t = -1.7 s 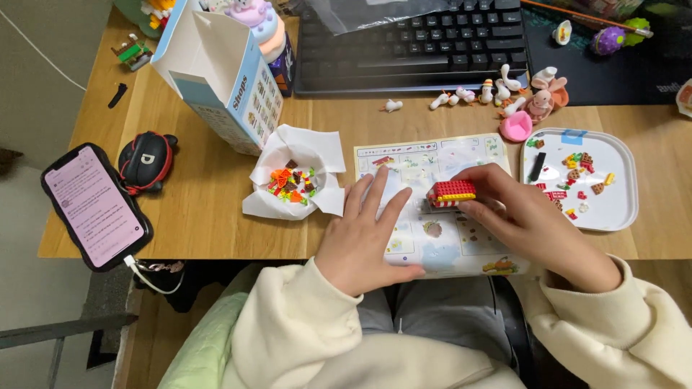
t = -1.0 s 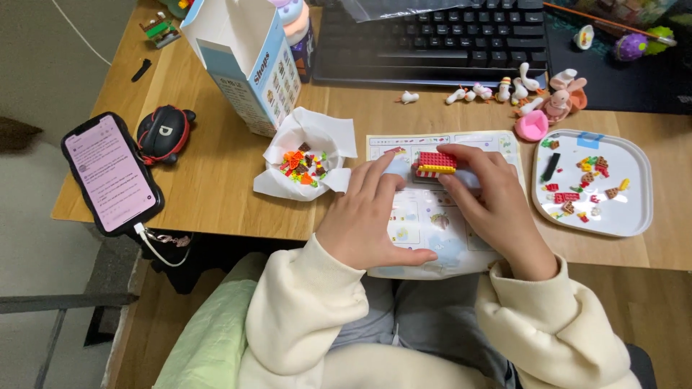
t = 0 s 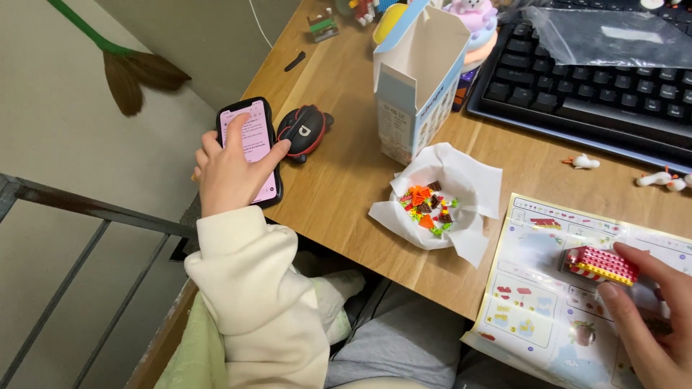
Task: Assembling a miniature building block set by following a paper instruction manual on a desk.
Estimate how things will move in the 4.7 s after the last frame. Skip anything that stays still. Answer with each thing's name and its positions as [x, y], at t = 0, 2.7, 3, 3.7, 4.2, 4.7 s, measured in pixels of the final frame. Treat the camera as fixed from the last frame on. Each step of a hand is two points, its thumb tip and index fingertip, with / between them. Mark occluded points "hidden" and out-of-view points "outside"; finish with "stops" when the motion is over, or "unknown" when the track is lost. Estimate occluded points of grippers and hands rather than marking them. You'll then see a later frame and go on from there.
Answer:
miniature block shop with red and yellow roof: [602, 266] [602, 257] [602, 257] [598, 243] [572, 252] [541, 232]
right hand: [603, 292]/[618, 247] outside [642, 291]/[672, 256] [614, 264]/[621, 232] [599, 289]/[625, 243] [598, 290]/[616, 245]

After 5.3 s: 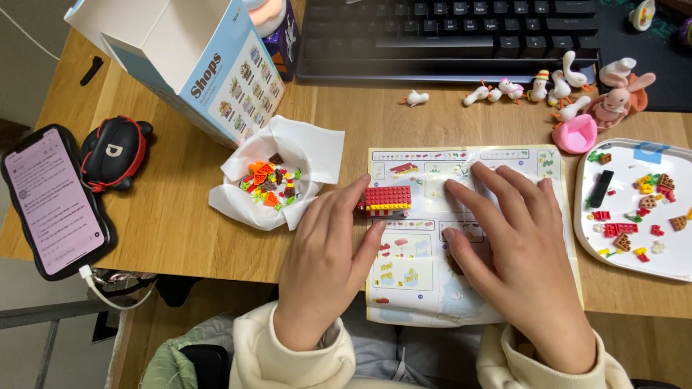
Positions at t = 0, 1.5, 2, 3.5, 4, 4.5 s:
miniature block shop with red and yellow roof: [386, 201] [400, 201] stops
left hand: [382, 222]/[365, 179] [419, 280]/[404, 242] [472, 279]/[484, 230] [473, 271]/[498, 246] [470, 270]/[497, 248] [479, 273]/[497, 261]
right hand: [453, 234]/[452, 185] [458, 232]/[463, 195] [477, 228]/[469, 196] unknown

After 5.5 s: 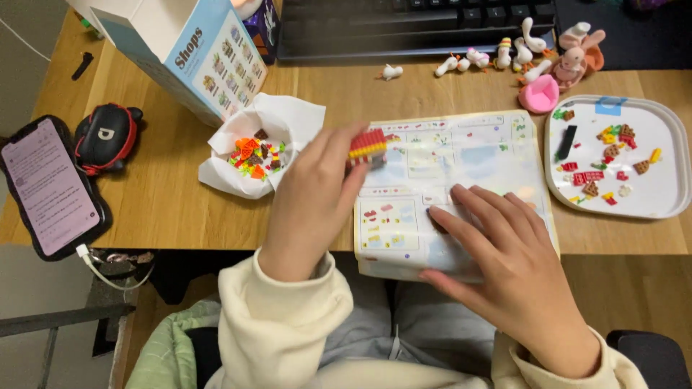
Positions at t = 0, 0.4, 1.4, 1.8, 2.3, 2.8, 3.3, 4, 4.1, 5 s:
miniature block shop with red and yellow roof: [367, 147] [357, 95] [358, 106] stops
paper instruction sheet: [452, 194] [452, 194] [451, 214] [454, 236] [462, 237] [459, 240] [458, 246] [459, 254] [459, 253] [424, 230]
left hand: [365, 164]/[364, 126] [350, 110]/[349, 82] [369, 177]/[345, 137] [363, 212]/[327, 168] [361, 226]/[329, 181] [361, 233]/[327, 189] [355, 237]/[319, 192] [366, 255]/[331, 202] [368, 258]/[332, 205] [356, 213]/[326, 162]
right hand: [424, 274]/[436, 214] [422, 278]/[434, 224] [422, 288]/[438, 241] [426, 355]/[455, 260] [471, 313]/[488, 273] [444, 311]/[451, 258] [452, 301]/[465, 254] [449, 299]/[463, 248] [449, 298]/[463, 249] [428, 264]/[446, 216]

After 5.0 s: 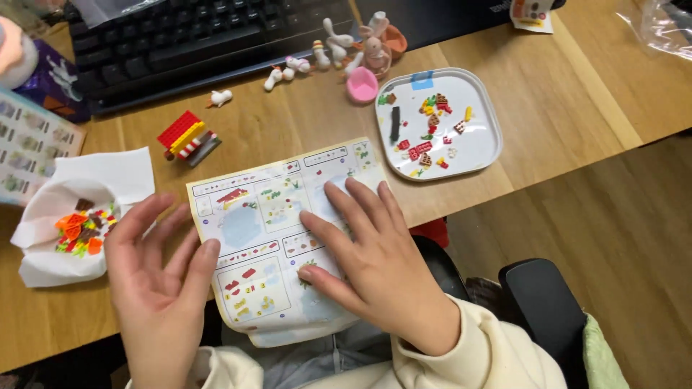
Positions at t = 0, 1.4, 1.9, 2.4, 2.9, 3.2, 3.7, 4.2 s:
paper instruction sheet: [297, 238] [307, 213] stops
left hand: [211, 247]/[155, 206] [280, 249]/[266, 205] stops
right hand: [302, 272]/[306, 218] [483, 119]/[488, 120] [334, 167]/[339, 154] [463, 112]/[462, 105] [447, 125]/[452, 121] [454, 121]/[453, 120] [454, 119]/[457, 119] [465, 115]/[463, 113]

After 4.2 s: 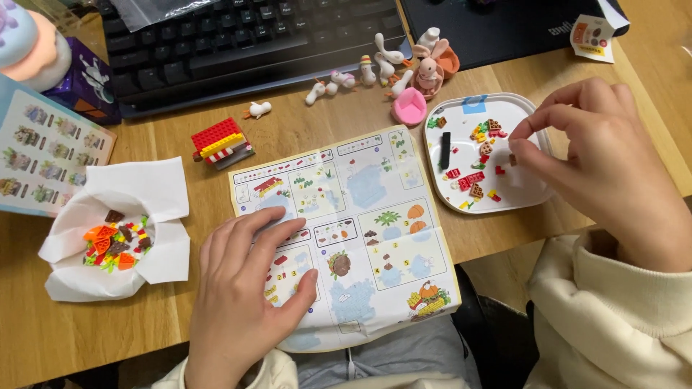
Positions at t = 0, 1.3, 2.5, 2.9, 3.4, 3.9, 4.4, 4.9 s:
black brick separator tool: [444, 150] [444, 150] [444, 150] [447, 151] [463, 138] [462, 140] [469, 136] [513, 124]
right hand: [519, 148]/[516, 145] [545, 217]/[537, 202] [513, 224]/[498, 180] [464, 219]/[454, 161] [486, 190]/[478, 138] [470, 158]/[474, 125] [475, 139]/[483, 130] [522, 119]/[534, 113]

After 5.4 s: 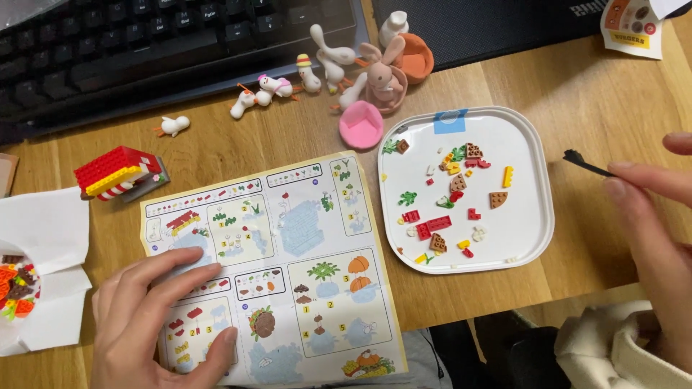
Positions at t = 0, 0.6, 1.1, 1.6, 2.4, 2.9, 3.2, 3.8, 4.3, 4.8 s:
black brick separator tool: [587, 164] [554, 155] [556, 154] [556, 154] [556, 154] [556, 154] [556, 154] [556, 154] hidden hidden
left hand: [235, 322]/[214, 267] [237, 320]/[213, 267] [237, 325]/[218, 269] [211, 332]/[199, 278] [197, 342]/[185, 288] [200, 346]/[185, 290] [201, 343]/[186, 292] [200, 342]/[185, 297] [184, 362]/[167, 315] [180, 366]/[160, 331]
right hand: [619, 183]/[617, 174] [558, 181]/[566, 166] [570, 193]/[574, 172] unknown

